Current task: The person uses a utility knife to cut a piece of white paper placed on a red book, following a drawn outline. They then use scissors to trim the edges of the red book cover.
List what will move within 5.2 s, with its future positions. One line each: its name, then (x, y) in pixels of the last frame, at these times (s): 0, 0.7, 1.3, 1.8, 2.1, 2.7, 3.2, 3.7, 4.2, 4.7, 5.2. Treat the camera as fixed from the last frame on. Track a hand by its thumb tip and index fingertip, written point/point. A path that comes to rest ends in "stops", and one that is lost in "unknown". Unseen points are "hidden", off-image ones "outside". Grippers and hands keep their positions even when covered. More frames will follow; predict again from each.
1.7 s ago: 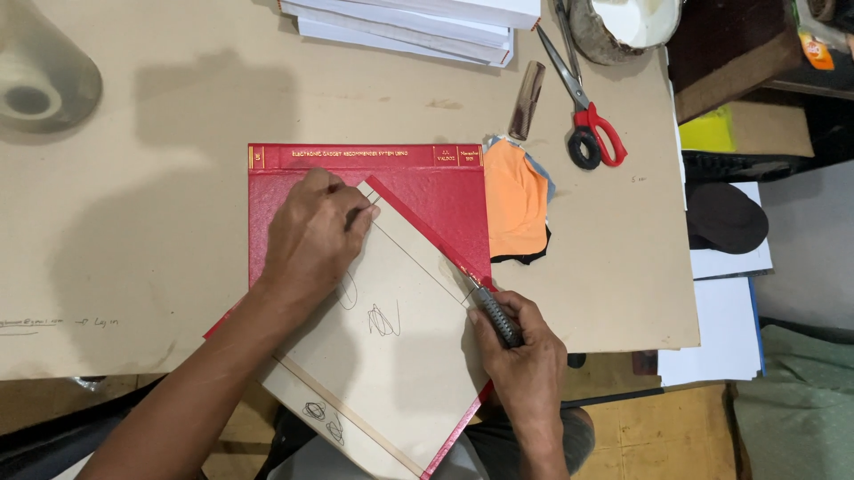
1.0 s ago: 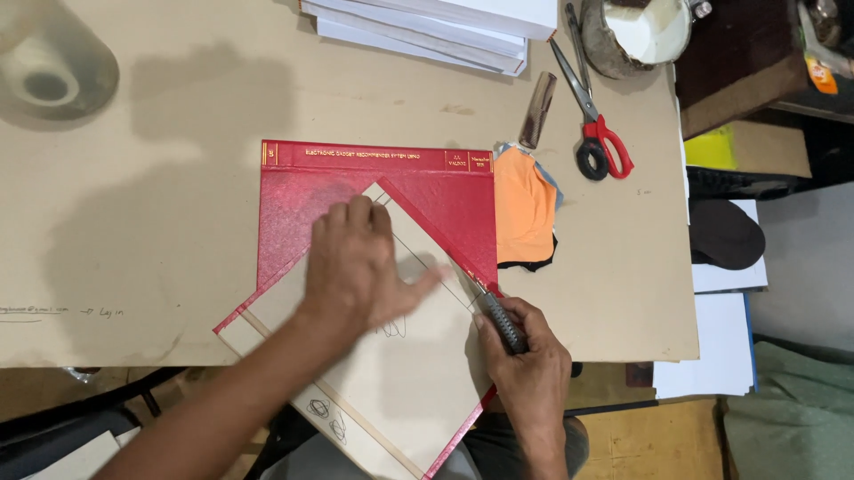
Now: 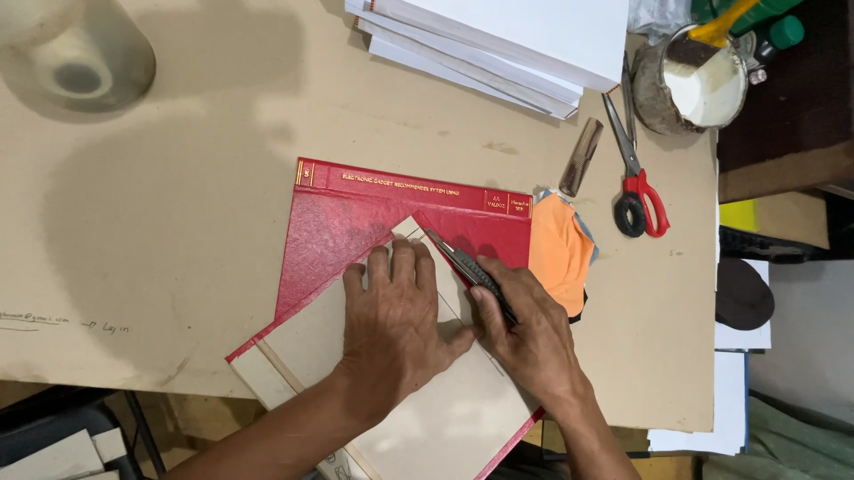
utility knife: (471, 272) (509, 320) (536, 359) (525, 343) (650, 356) (507, 373) (491, 367) (515, 366) (490, 373) (478, 371) (479, 369)
red book cover with gold lettering: (391, 360) (387, 371) (391, 365) (393, 377) (401, 396) (443, 393) (439, 390) (451, 400) (445, 403) stops
marked cardboard strip: (442, 283) (445, 287) (446, 290) (442, 290) (499, 290) (622, 288) stops
left hand: (472, 327)/(412, 247) (479, 330)/(411, 251) (483, 330)/(413, 253) (433, 313)/(398, 216) (403, 300)/(394, 237) (352, 312)/(372, 298) (348, 315)/(365, 299) (358, 334)/(379, 309) (357, 334)/(378, 315) (353, 336)/(377, 313) (354, 327)/(374, 314)
right hand: (477, 294)/(482, 260) (519, 342)/(519, 305) (550, 387)/(549, 348) (506, 362)/(530, 338) (615, 364)/(633, 352) (489, 411)/(529, 362) (472, 398)/(514, 354) (497, 396)/(540, 357) (470, 402)/(511, 360) (462, 399)/(500, 357) (462, 396)/(504, 350)

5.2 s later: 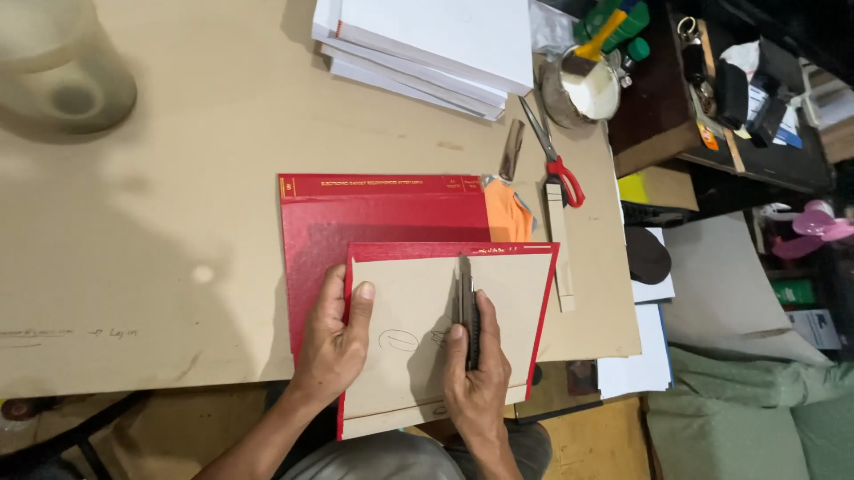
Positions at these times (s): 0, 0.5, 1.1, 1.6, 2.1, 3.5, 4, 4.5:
utility knife: (467, 312) (463, 308) (477, 309) (479, 307) (481, 323) (405, 321) (431, 341) (470, 368)
red book cover with gold lettering: (444, 335) (445, 335) (445, 334) (445, 333) (455, 333) (461, 334) (459, 337) (431, 304)
left hand: (367, 285)/(378, 277) (367, 288)/(378, 277) (368, 288)/(377, 274) (369, 288)/(377, 274) (373, 290)/(380, 279) (385, 300)/(397, 265) (377, 299)/(391, 268) (364, 397)/(372, 367)
right hand: (457, 334)/(483, 295) (454, 333)/(477, 291) (467, 333)/(493, 297) (470, 331)/(492, 291) (467, 348)/(491, 308) (402, 354)/(419, 304) (425, 375)/(450, 328) (473, 390)/(469, 347)

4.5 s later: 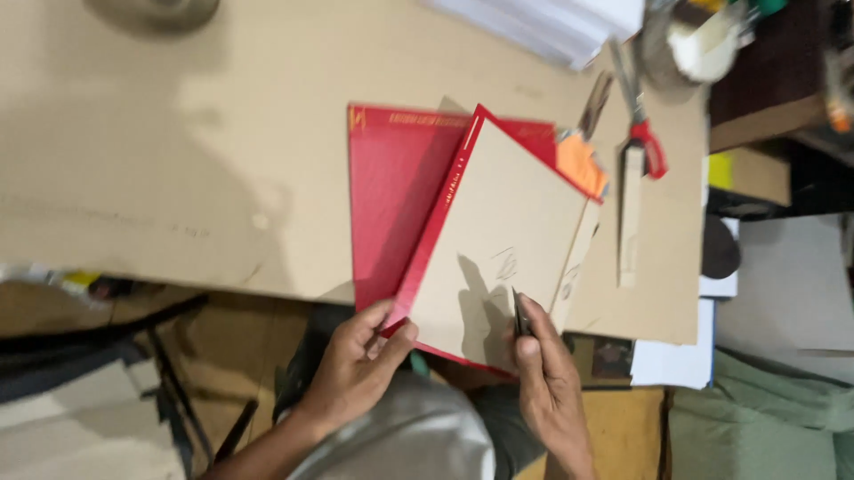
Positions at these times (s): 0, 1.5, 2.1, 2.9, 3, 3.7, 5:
utility knife: (522, 320) (452, 370) stops
red book cover with gold lettering: (491, 249) (516, 266) stops
left hand: (414, 328)/(422, 302) (417, 369)/(422, 301) (417, 368)/(422, 302) (425, 366)/(424, 303) stops
right hand: (523, 342)/(523, 300) (434, 375)/(429, 355) stops

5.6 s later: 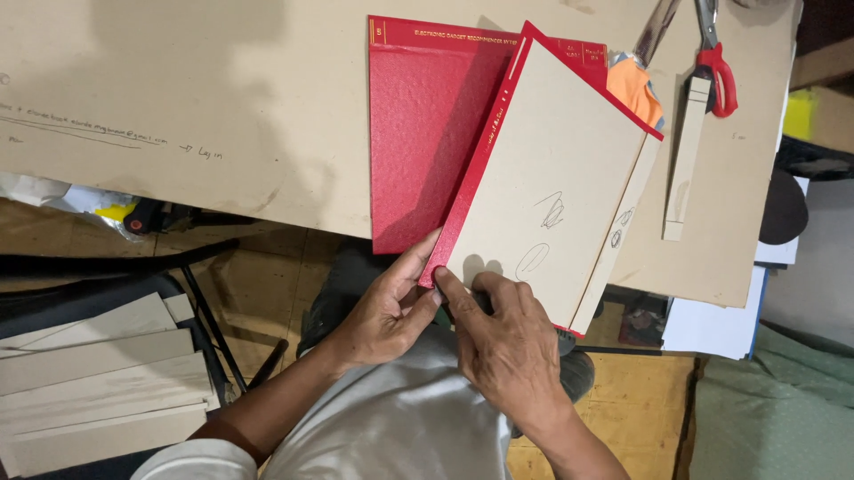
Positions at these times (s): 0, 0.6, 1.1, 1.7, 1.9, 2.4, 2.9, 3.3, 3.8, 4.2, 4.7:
utility knife: (479, 300) (489, 282) (472, 289) (464, 272) (477, 250) (588, 160) (739, 217) (748, 267) (716, 289) (689, 284) (675, 275)
red book cover with gold lettering: (544, 193) (541, 190) (542, 193) (541, 194) (540, 196) (532, 208) (539, 206) outside outside outside outside
small red scrap of cover material: hidden hidden hidden (435, 252) (446, 234) (526, 150) (706, 185) (726, 239) (699, 255) (670, 253) (656, 244)
left hand: (440, 295)/(444, 231) (442, 292)/(445, 231) (442, 291)/(443, 231) (450, 287)/(452, 221) (445, 270)/(449, 232) (442, 263)/(447, 228) (438, 258)/(439, 219) unknown
right hand: (464, 312)/(443, 272) (466, 296)/(454, 257) (445, 285)/(441, 248) (440, 270)/(448, 264) (473, 259)/(466, 245) (560, 147)/(562, 154) (707, 199)/(702, 204) (720, 250)/(711, 250) (692, 268)/(679, 271) (664, 267)/(653, 270) (650, 260)/(642, 264)

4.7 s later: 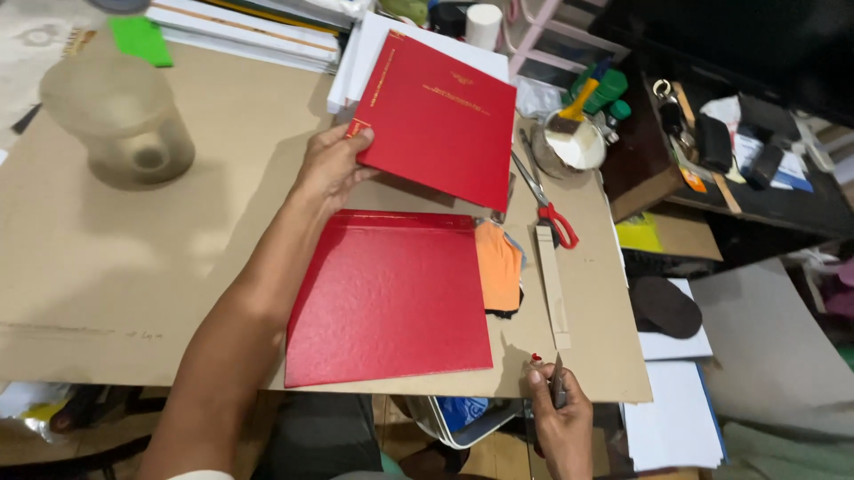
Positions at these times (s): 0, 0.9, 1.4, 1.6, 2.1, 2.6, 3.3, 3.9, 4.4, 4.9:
utility knife: (558, 384) (548, 406) (494, 392) (568, 405) (528, 400) (498, 396) (486, 404) (579, 308) (583, 337) (583, 337)
red book cover with gold lettering: (438, 117) (369, 267) (371, 259) (373, 269) (344, 338) (363, 329) stops
small red scrap of cover material: (536, 359) (519, 377) (460, 363) (526, 369) (498, 358) (475, 350) (457, 356) (433, 354) (443, 340) (455, 338)
left hand: (370, 126)/(376, 124) (344, 379)/(354, 357) (295, 322)/(258, 272) (286, 332)/(265, 284) (300, 242)/(284, 230) (449, 360)/(465, 355) (455, 352)/(459, 349) (429, 333)/(432, 345) (438, 351)/(433, 359) (449, 347)/(448, 342)
right hand: (534, 374)/(533, 379) (518, 391)/(519, 399) (461, 374)/(461, 381) (529, 390)/(529, 401) (607, 373)/(609, 369) (488, 362)/(486, 360) (478, 363)/(461, 353) (540, 313)/(550, 297) (448, 344)/(439, 336) (462, 337)/(450, 341)

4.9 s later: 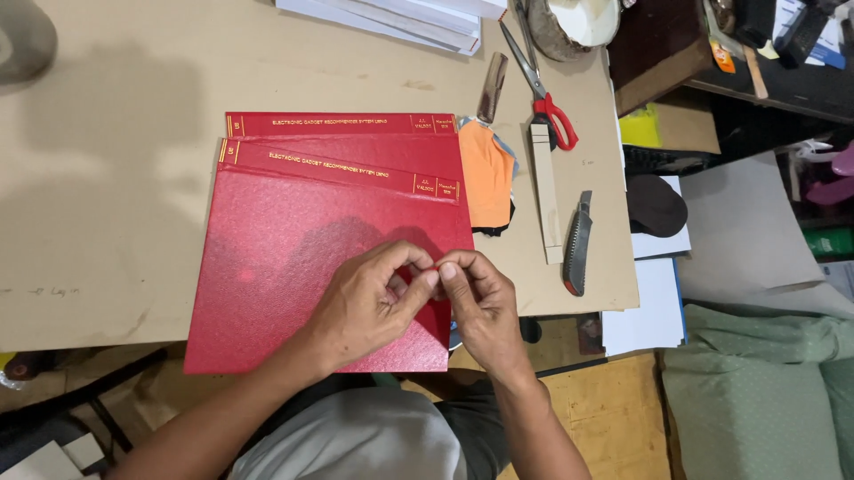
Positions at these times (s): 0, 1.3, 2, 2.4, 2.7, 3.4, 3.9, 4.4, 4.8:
scissors with red and black handles: (544, 103) (592, 93) (511, 344) (479, 389) (475, 386) (472, 386) (471, 387) (531, 311) (541, 262)
small red scrap of cover material: (438, 267) (423, 262) (451, 286) (472, 303) (467, 307) (465, 306) (463, 305) (466, 296) (449, 298)
left hand: (431, 279)/(430, 273) (410, 276)/(416, 274) (442, 290)/(439, 294) (461, 310)/(462, 316) (462, 307)/(458, 314) (457, 309)/(455, 315) (453, 312)/(451, 319) (462, 302)/(463, 306) (444, 310)/(449, 293)
right hand: (446, 265)/(432, 269) (594, 141)/(598, 92) (511, 416)/(490, 396) (491, 451)/(462, 382) (483, 442)/(467, 380) (476, 443)/(469, 379) (478, 441)/(468, 380) (521, 357)/(531, 326) (521, 300)/(509, 267)

